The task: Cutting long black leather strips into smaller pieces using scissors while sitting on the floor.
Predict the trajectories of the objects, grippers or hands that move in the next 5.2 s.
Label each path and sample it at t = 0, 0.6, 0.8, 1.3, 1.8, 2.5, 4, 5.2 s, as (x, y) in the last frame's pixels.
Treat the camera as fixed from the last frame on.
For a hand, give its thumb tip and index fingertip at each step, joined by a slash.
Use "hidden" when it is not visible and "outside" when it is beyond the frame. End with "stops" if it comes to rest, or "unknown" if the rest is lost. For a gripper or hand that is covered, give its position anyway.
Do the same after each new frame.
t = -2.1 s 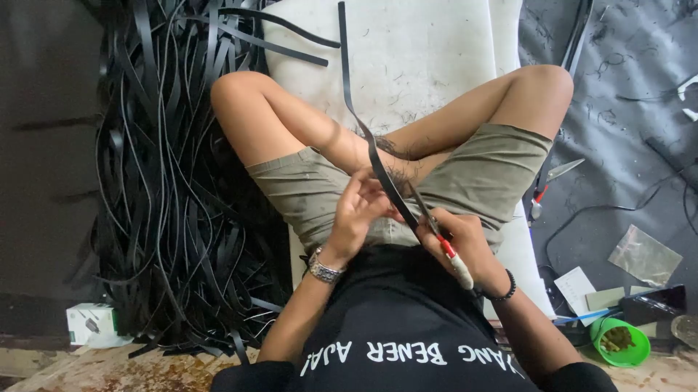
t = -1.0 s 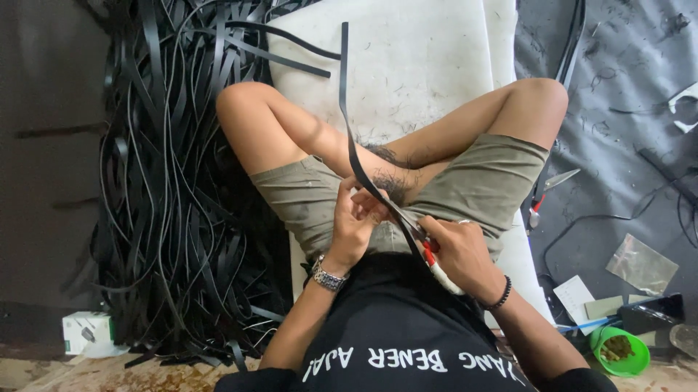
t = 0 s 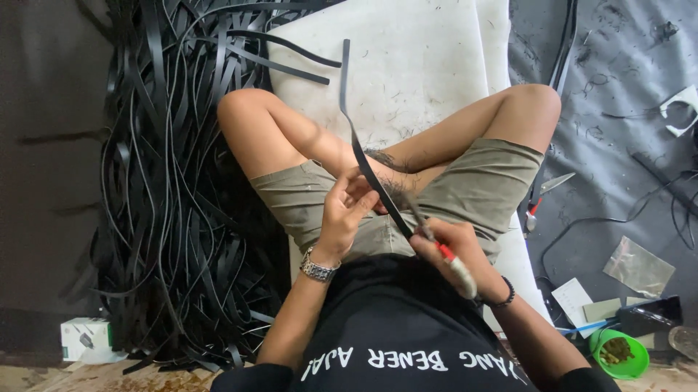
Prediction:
red and white handled scissors: (438, 244) (424, 241) (423, 241) (441, 235) (442, 237) (422, 243) stops
long black leather strip: (378, 189) (376, 191) (375, 191) (383, 198) (380, 200) (382, 198) (384, 201) (387, 206)
left hand: (374, 194)/(366, 168) (385, 202)/(369, 182) (385, 205)/(370, 187) (394, 211)/(381, 189) (377, 198)/(368, 175) (389, 206)/(376, 186) (387, 202)/(372, 175) (375, 194)/(368, 164)
right hand: (408, 241)/(419, 246) (416, 239)/(423, 232) (417, 245)/(425, 236) (420, 230)/(428, 239) (421, 237)/(432, 241) (418, 246)/(423, 237) (418, 242)/(423, 237) (422, 248)/(426, 239)

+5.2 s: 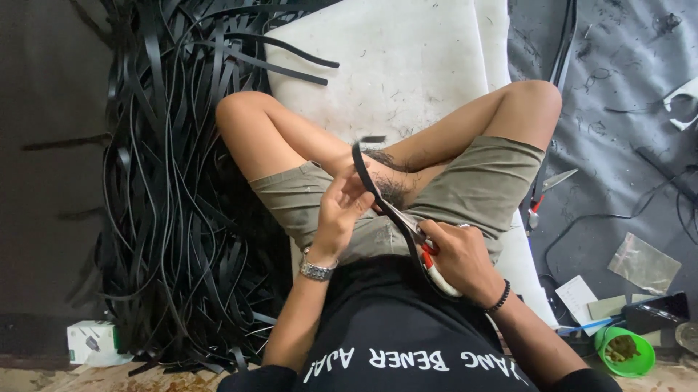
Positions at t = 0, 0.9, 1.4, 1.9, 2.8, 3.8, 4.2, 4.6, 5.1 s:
red and white handled scissors: (422, 244) (419, 242) (418, 240) (430, 236) (435, 241) (421, 237) (434, 236) (439, 239) (418, 238)
left hand: (372, 194)/(365, 163) (386, 208)/(374, 181) (395, 214)/(382, 186) (398, 216)/(388, 190) (365, 192)/(349, 168) (384, 205)/(371, 186) (388, 209)/(378, 191) (365, 190)/(359, 169) (373, 197)/(365, 181)
right hand: (420, 247)/(424, 238) (411, 243)/(421, 238) (419, 239)/(417, 233) (413, 231)/(416, 229) (414, 235)/(417, 226) (409, 235)/(419, 229) (405, 231)/(418, 241) (411, 243)/(424, 254) (406, 242)/(408, 226)

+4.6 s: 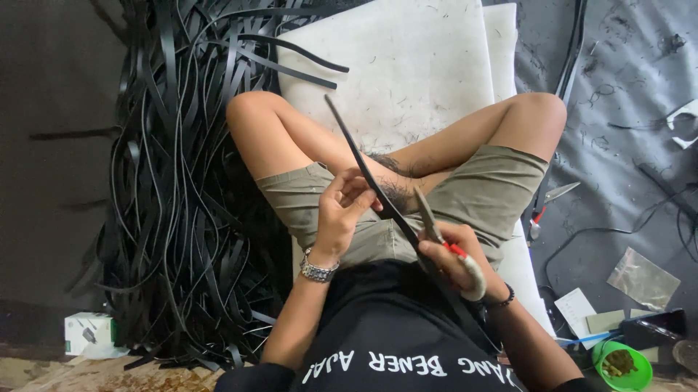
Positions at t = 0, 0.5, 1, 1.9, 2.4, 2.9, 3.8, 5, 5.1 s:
red and white handled scissors: (446, 244) (425, 243) (426, 245) (427, 242) (424, 247) (418, 242) (422, 238) (418, 243) (419, 243)
long black leather strip: (395, 215) (395, 215) (399, 220) (401, 219) (389, 226) (388, 231) (398, 236) (394, 249) (394, 248)
left hand: (374, 193)/(368, 172) (381, 200)/(373, 184) (389, 208)/(381, 191) (394, 216)/(389, 196) (360, 188)/(358, 179) (381, 201)/(374, 187) (395, 215)/(389, 199) (374, 197)/(373, 193) (374, 198)/(373, 194)
right hand: (418, 247)/(431, 259) (412, 246)/(415, 230) (416, 247)/(420, 239) (416, 246)/(423, 238) (410, 246)/(414, 237) (403, 239)/(407, 229) (412, 234)/(418, 231) (410, 238)/(410, 231) (410, 241)/(411, 233)

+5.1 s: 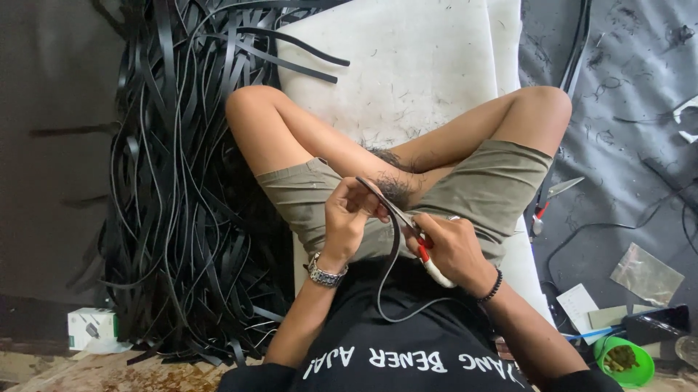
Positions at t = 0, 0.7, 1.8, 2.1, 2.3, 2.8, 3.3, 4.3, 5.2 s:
red and white handled scissors: (420, 240) (425, 237) (471, 221) (471, 221) (471, 221) (471, 221) (451, 216) (430, 241) (427, 244)
long black leather strip: (395, 245) (401, 251) (377, 204) (370, 220) (396, 197) (447, 132) (375, 92) (348, 119) (346, 124)
left hand: (375, 195)/(374, 191) (392, 208)/(389, 206) (282, 143)/(274, 138) (226, 144)/(216, 133) (227, 197)/(226, 179) (368, 220)/(366, 206) (389, 186)/(383, 173) (386, 197)/(373, 173) (386, 206)/(370, 179)
right hand: (411, 237)/(412, 230) (413, 233)/(417, 229) (442, 269)/(435, 245) (477, 275)/(458, 264) (581, 210)/(560, 191) unknown

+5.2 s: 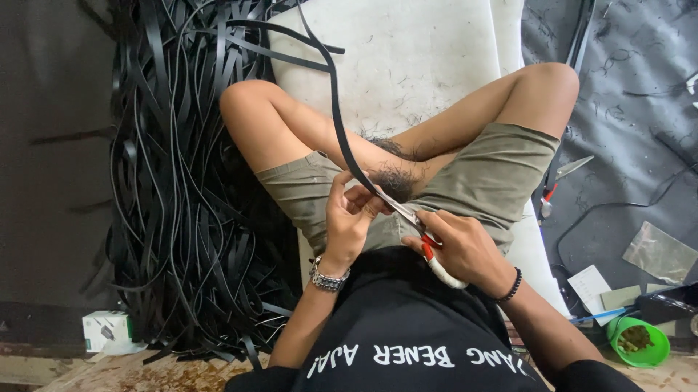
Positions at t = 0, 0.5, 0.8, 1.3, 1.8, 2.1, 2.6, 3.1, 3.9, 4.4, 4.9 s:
red and white handled scissors: (424, 238) (425, 238) (425, 240) (428, 238) (430, 233) (430, 237) (421, 241) (419, 238) (419, 237) (429, 236) (443, 240)
long black leather strip: (337, 118) (350, 117) (350, 117) (353, 115) (352, 124) (331, 122) (329, 125) (338, 129) (351, 138) (348, 137) (335, 140)
left hand: (382, 200)/(365, 173) (390, 207)/(375, 180) (394, 209)/(376, 182) (397, 212)/(381, 182) (383, 197)/(370, 166) (372, 193)/(352, 161) (378, 200)/(352, 165) (385, 206)/(360, 170) (397, 215)/(374, 179) (397, 216)/(376, 180) (366, 191)/(350, 162)
right hand: (408, 241)/(414, 218) (407, 239)/(414, 219) (406, 242)/(415, 221) (412, 237)/(417, 221) (412, 227)/(411, 223) (421, 239)/(418, 216) (414, 242)/(414, 227) (414, 240)/(415, 226) (414, 235)/(413, 222) (412, 235)/(420, 228) (418, 233)/(424, 239)

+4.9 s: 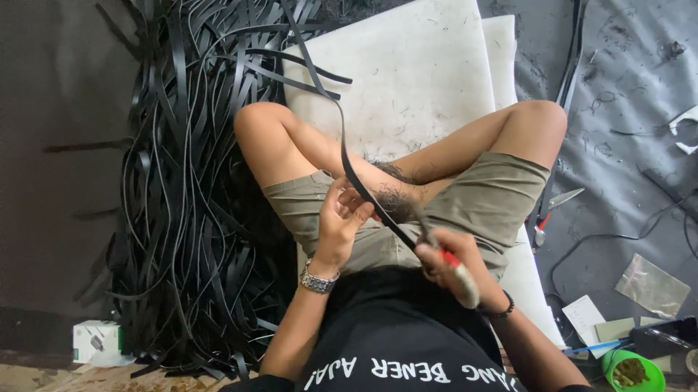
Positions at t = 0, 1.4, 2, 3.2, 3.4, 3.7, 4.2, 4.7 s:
red and white handled scissors: (445, 255) (419, 247) (440, 255) (420, 247) (419, 245) (438, 238) (451, 243) (426, 253)
long black leather strip: (345, 156) (361, 171) (356, 170) (355, 180) (357, 182) (360, 180) (352, 183) (362, 187)
left hand: (371, 206)/(357, 177) (398, 226)/(378, 194) (377, 206)/(367, 178) (388, 219)/(368, 191) (390, 221)/(370, 192) (391, 218)/(370, 187) (371, 204)/(359, 179) (387, 217)/(370, 190)
right hand: (420, 248)/(425, 255) (412, 248)/(419, 241) (422, 252)/(425, 250) (413, 249)/(423, 241) (411, 247)/(421, 242) (413, 234)/(420, 241) (428, 241)/(435, 250) (418, 250)/(425, 244)

